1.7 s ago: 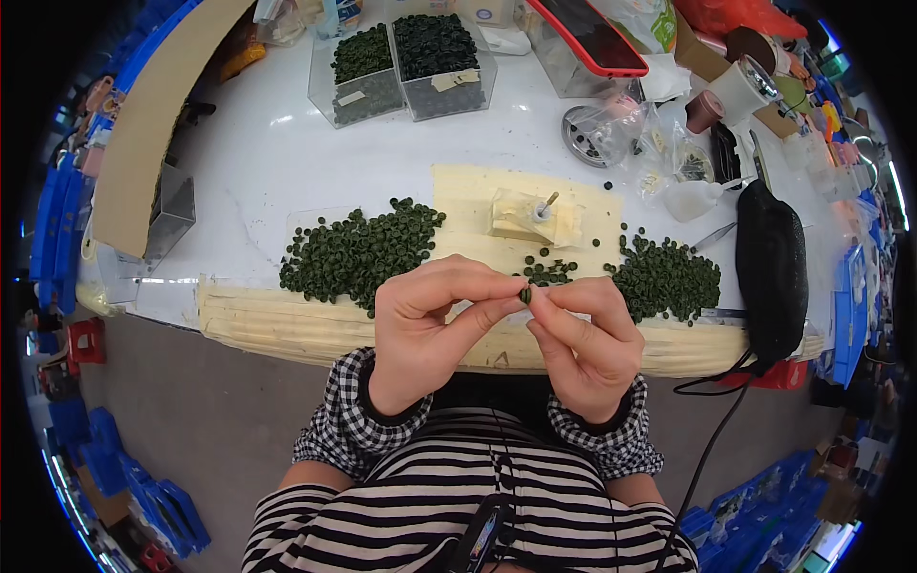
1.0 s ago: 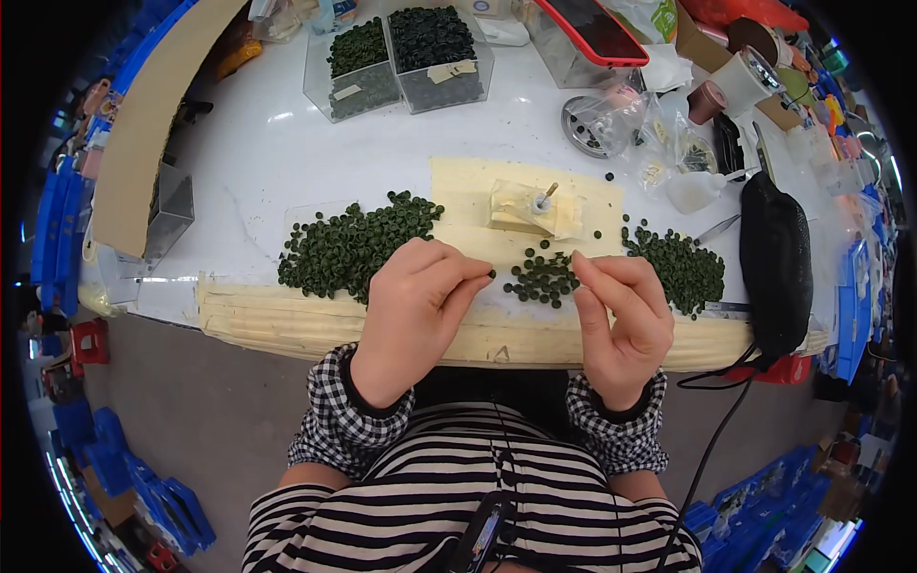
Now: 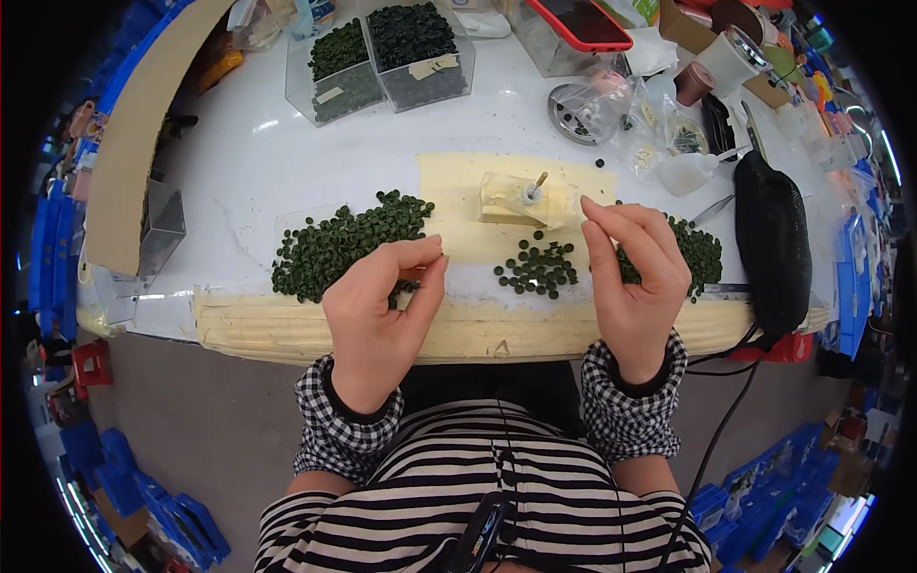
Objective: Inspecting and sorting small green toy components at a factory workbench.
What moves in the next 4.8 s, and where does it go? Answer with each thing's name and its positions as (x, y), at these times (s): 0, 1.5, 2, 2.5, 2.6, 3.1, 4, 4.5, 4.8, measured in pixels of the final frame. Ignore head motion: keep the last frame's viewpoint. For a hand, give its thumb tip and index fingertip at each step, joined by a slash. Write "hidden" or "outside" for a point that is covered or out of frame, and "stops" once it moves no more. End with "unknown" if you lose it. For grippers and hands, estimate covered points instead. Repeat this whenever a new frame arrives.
thin applicator needle with a wooden handle: (539, 182) (503, 267) (544, 187) stops
right hand: (587, 230)/(591, 204) (528, 249)/(529, 245) (555, 179)/(564, 171) (663, 216)/(668, 214) (653, 218)/(659, 216) (645, 211)/(651, 212) (528, 281)/(531, 265) (531, 273)/(525, 249) (534, 277)/(528, 257)

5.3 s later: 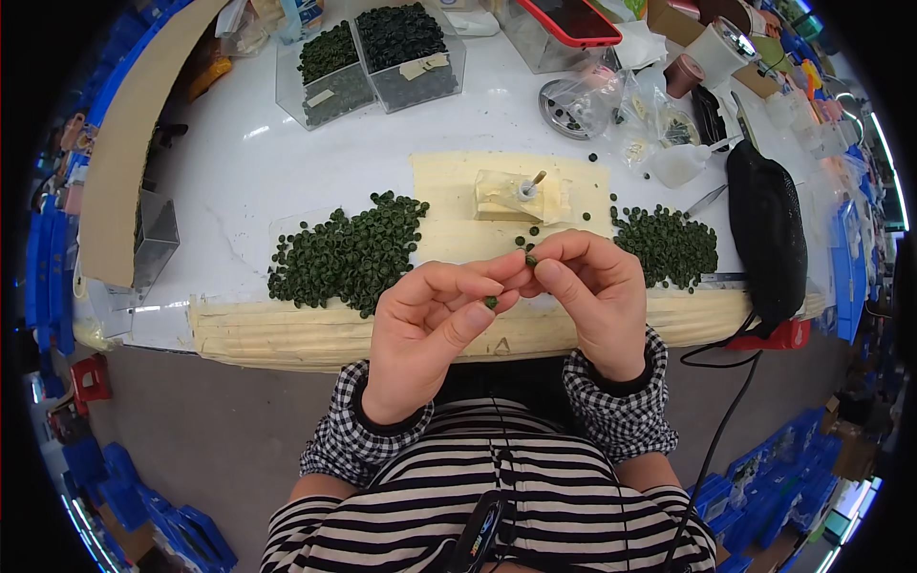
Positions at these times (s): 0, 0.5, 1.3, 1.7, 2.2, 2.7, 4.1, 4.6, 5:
small green plastic disc: (490, 302) (495, 295) (502, 290) stops
small green plastic cap: (532, 261) (515, 287) (508, 291) stops
right hand: (539, 271)/(530, 257) (522, 289)/(528, 277) (514, 296)/(522, 282) (514, 301)/(522, 286) (518, 307)/(512, 281) (514, 312)/(509, 278) stops

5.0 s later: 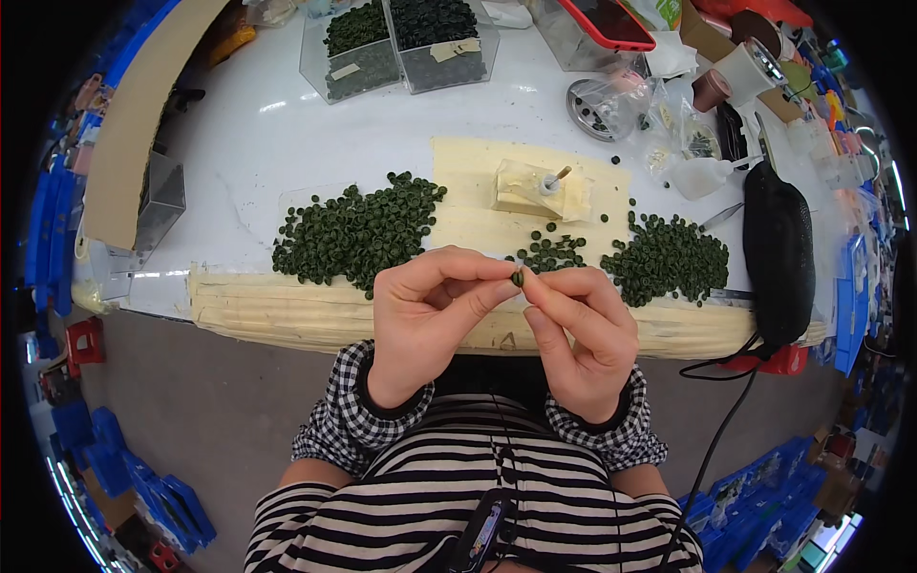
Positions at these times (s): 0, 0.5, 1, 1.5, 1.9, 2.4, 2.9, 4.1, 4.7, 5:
left hand: (502, 289)/(508, 267) (502, 289)/(511, 265) (504, 291)/(510, 264) (505, 293)/(512, 271) (504, 294)/(511, 268) (505, 296)/(511, 272) (505, 294)/(511, 271) (513, 293)/(523, 271) (459, 265)/(464, 248) (415, 292)/(412, 274)
right hand: (526, 310)/(523, 273) (529, 308)/(526, 271) (529, 306)/(528, 271) (526, 311)/(526, 276) (529, 311)/(526, 274) (530, 311)/(527, 276) (529, 307)/(524, 275) (540, 307)/(541, 276) (573, 287)/(579, 258) (535, 300)/(534, 273)

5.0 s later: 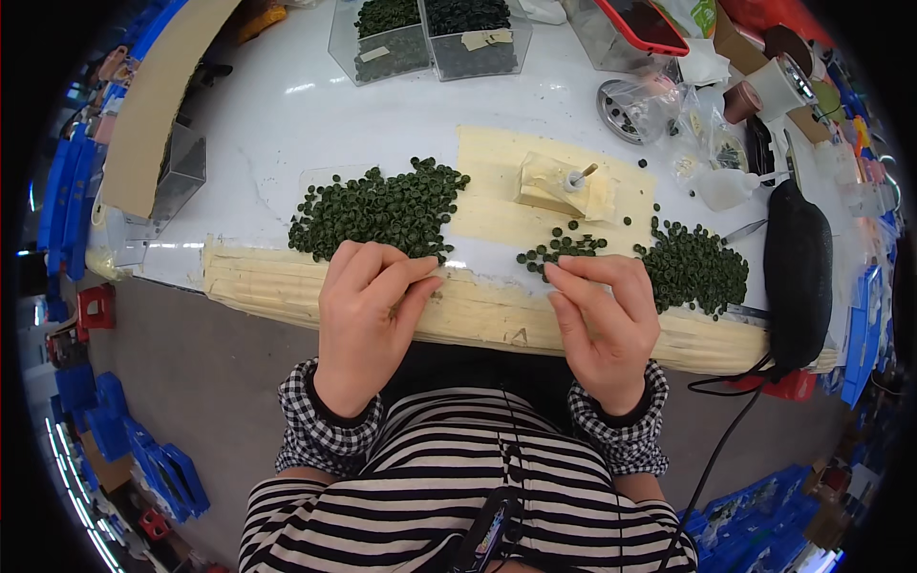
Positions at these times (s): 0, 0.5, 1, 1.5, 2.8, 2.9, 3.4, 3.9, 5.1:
thin applicator needle with a wooden handle: (586, 172) (586, 172) (586, 172) (584, 169) (608, 208) (620, 184) (588, 169) stops
small green plastic disc: hidden hidden hidden (511, 206) (533, 259) (531, 256) (513, 250) (505, 240) (542, 254)
left hand: (431, 279)/(429, 261) (444, 248)/(449, 229) (450, 224)/(455, 198) (491, 209)/(519, 184) (512, 240)/(541, 259) (512, 242)/(540, 251) (494, 254)/(515, 231) (486, 242)/(507, 217) (519, 261)/(537, 245)
right hand: (552, 298)/(553, 270) (567, 308)/(573, 275) (627, 259)/(634, 239) (593, 183)/(600, 168) (638, 199)/(635, 200) (634, 177)/(641, 181) (691, 209)/(700, 201) (677, 226)/(683, 222) (567, 262)/(568, 247)

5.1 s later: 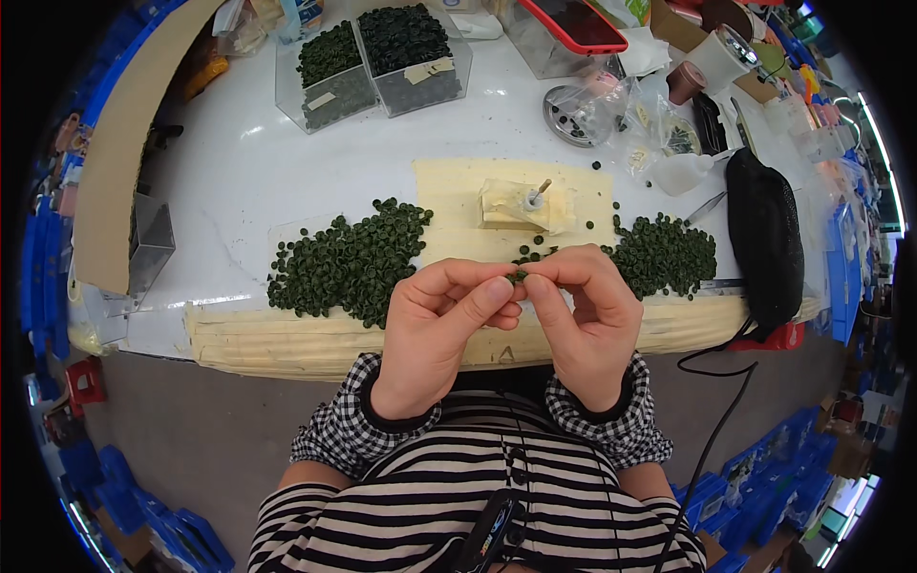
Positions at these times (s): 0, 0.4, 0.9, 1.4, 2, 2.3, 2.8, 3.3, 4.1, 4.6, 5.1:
small green plastic cap: (521, 275) (527, 288) (515, 283) (509, 285) (515, 294) stops
left hand: (491, 288)/(505, 270) (493, 291)/(503, 268) (496, 298)/(503, 273) (494, 299)/(497, 273) (496, 306)/(508, 281) stops
right hand: (536, 280)/(535, 267) (541, 285)/(545, 276) (520, 295)/(524, 278) (518, 313)/(515, 284) (523, 323)/(519, 292) (529, 320)/(525, 287) (523, 320)/(519, 283) (516, 321)/(513, 288) (513, 327)/(512, 291) unknown

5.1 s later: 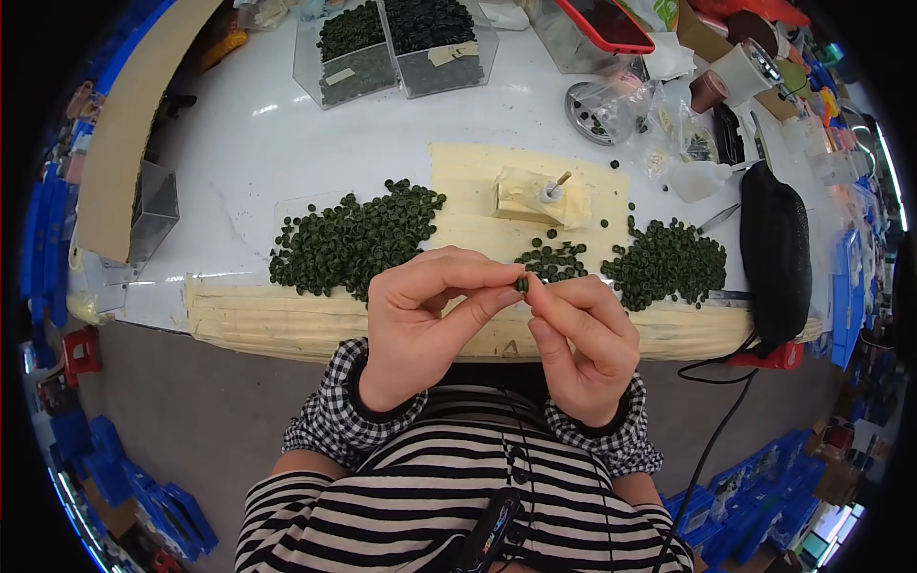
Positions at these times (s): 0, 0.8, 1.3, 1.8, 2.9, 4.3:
left hand: (505, 299)/(514, 274) (505, 303)/(511, 275) (491, 277)/(501, 258) (403, 315)/(401, 297) (377, 287)/(372, 275) (473, 282)/(492, 263)
right hand: (527, 319)/(527, 281) (525, 319)/(526, 281) (567, 290)/(573, 250) (547, 294)/(549, 262) (432, 275)/(442, 275) (506, 288)/(513, 277)

